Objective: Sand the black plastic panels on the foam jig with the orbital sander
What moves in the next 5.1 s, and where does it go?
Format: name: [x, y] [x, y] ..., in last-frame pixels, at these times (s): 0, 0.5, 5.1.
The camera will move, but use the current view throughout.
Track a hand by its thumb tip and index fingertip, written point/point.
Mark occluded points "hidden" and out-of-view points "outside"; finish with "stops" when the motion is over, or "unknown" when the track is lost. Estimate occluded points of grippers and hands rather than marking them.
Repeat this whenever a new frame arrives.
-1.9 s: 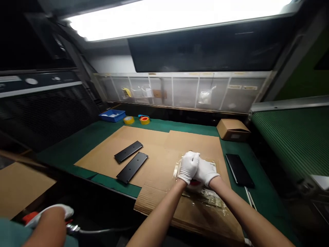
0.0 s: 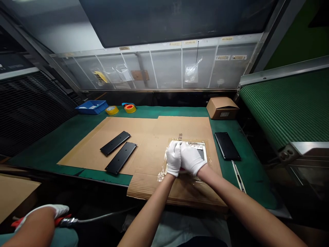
orbital sander with red pad: [182, 163] [194, 162] [180, 151]
left hand: [178, 145]/[182, 145] [197, 143]/[201, 145] [175, 132]/[178, 136]
right hand: [181, 153]/[180, 147] [197, 156]/[197, 148] [174, 149]/[173, 138]

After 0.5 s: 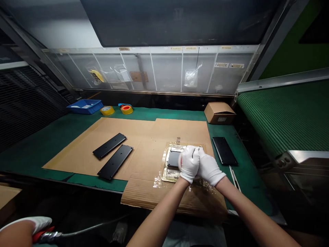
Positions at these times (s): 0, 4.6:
orbital sander with red pad: [193, 167] [179, 156]
left hand: [196, 147]/[200, 150] [174, 135]/[177, 139]
right hand: [196, 160]/[196, 152] [173, 153]/[171, 141]

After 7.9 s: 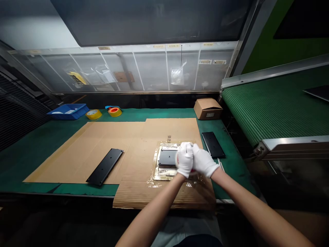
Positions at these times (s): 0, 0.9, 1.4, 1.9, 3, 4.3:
orbital sander with red pad: [189, 163] [181, 150] [172, 151] [171, 154] [175, 167] [168, 164]
right hand: [189, 157]/[188, 149] [174, 144]/[176, 138] unknown

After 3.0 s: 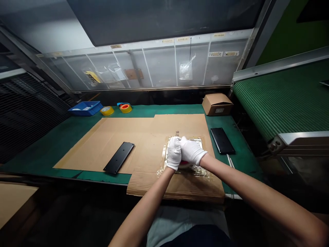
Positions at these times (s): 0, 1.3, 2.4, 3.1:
orbital sander with red pad: [184, 159] [175, 156] [175, 147] [191, 144]
left hand: [177, 136]/[182, 139] [144, 161]/[146, 158] stops
right hand: [178, 147]/[177, 142] [174, 152]/[174, 147] [170, 145]/[171, 140] [189, 141]/[191, 134]

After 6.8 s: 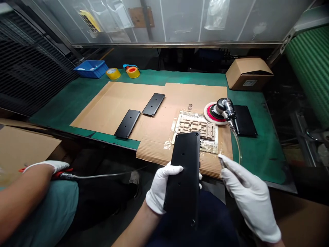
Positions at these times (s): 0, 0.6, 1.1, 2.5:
black plastic panel: [183, 178] [181, 187] [179, 186] [178, 163]
utility knife: hidden [218, 165] [209, 187] [261, 144]
left hand: [182, 168]/[195, 168] [181, 175]/[190, 177] [181, 171]/[185, 171] [177, 156]/[182, 153]

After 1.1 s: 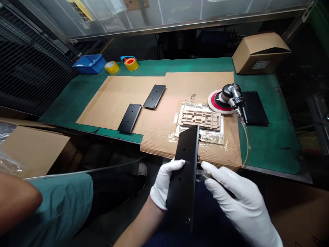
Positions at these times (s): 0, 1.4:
black plastic panel: [183, 177] [181, 155]
utility knife: [213, 179] [272, 133]
left hand: [184, 163]/[188, 163] [180, 148]/[185, 145]
right hand: [210, 184]/[203, 166] [263, 137]/[265, 130]

